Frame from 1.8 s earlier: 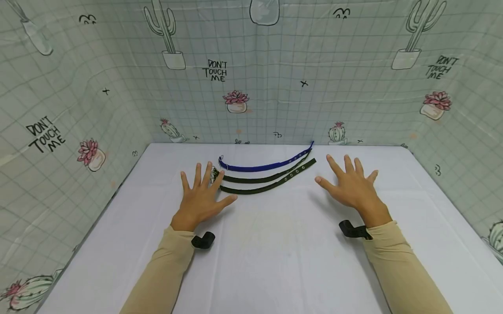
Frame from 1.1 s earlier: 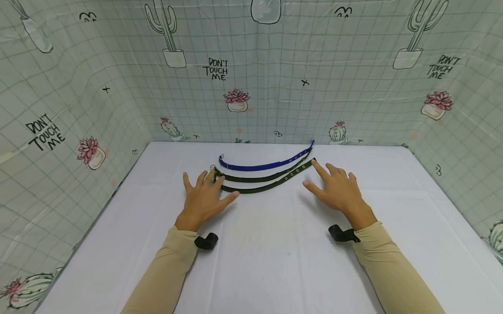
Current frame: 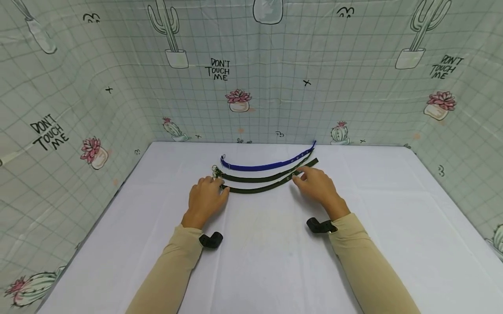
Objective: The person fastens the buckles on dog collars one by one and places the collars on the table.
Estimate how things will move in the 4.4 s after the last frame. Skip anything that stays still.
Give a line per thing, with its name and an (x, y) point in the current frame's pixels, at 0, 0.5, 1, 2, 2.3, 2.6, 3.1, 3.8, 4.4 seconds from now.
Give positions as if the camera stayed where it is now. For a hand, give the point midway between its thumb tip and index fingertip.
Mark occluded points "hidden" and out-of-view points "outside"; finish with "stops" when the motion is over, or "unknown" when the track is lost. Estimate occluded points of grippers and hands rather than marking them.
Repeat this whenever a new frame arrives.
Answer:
left hand: (228, 184) (230, 185) (230, 187) (228, 186) (228, 181) (230, 178) (236, 177) (233, 171) (230, 167)
right hand: (296, 173) (291, 173) (291, 176) (293, 179) (294, 177) (296, 174) (301, 166) (305, 165) (316, 161)

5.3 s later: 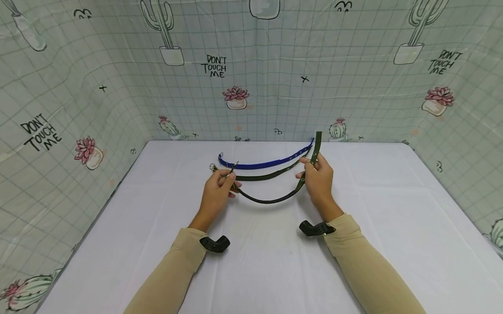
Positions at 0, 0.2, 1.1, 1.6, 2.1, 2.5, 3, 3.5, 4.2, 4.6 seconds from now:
dark green dog collar: (271, 201) (271, 203) (271, 206) (271, 211) (271, 215) (270, 217) stops
left hand: (237, 173) (237, 174) (236, 172) (238, 171) (240, 170) (241, 169) (242, 169) (246, 170) (254, 174) (258, 181)
right hand: (310, 156) (309, 157) (304, 161) (300, 160) (295, 163) (286, 167) (276, 173) (271, 176) (268, 177) (267, 179)

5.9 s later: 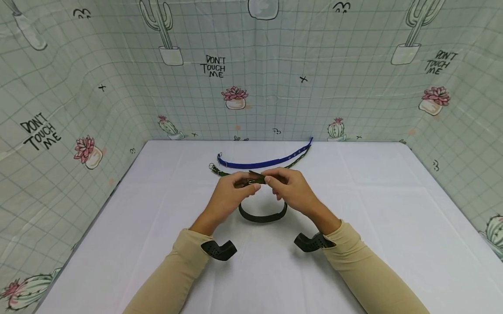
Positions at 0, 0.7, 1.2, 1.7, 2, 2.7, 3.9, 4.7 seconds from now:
dark green dog collar: (263, 219) (260, 222) (259, 223) (257, 220) (256, 218) (251, 216) (250, 217) (254, 220)
right hand: (266, 178) (269, 173) (274, 166) (277, 162) (277, 167) (273, 176) (269, 181) (265, 180)

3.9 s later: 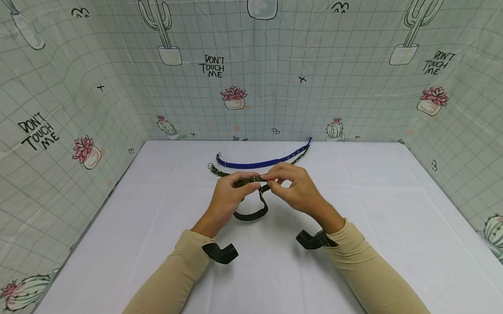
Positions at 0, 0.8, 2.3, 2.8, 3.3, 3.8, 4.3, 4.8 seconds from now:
dark green dog collar: (249, 217) (253, 220) (263, 219) (265, 215) stops
left hand: (261, 179) (259, 179) (256, 171) (249, 167) (244, 165) (242, 165) (259, 178) (261, 177)

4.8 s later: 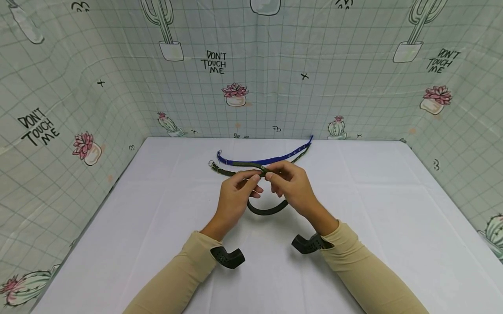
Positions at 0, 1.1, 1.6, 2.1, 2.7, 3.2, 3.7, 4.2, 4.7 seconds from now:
dark green dog collar: (265, 212) (266, 220) (264, 223) (263, 224) (264, 225) (261, 223) stops
right hand: (268, 173) (269, 172) (270, 173) (272, 177) stops

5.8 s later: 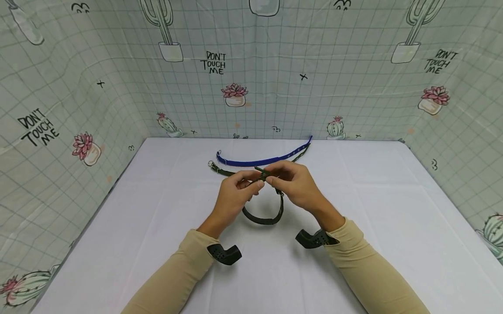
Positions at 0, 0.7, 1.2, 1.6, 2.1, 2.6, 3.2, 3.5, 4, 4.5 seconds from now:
dark green dog collar: (263, 222) (261, 222) (259, 220) (258, 218) (257, 218) (256, 218) (256, 216) (256, 213) (258, 213) (262, 215)

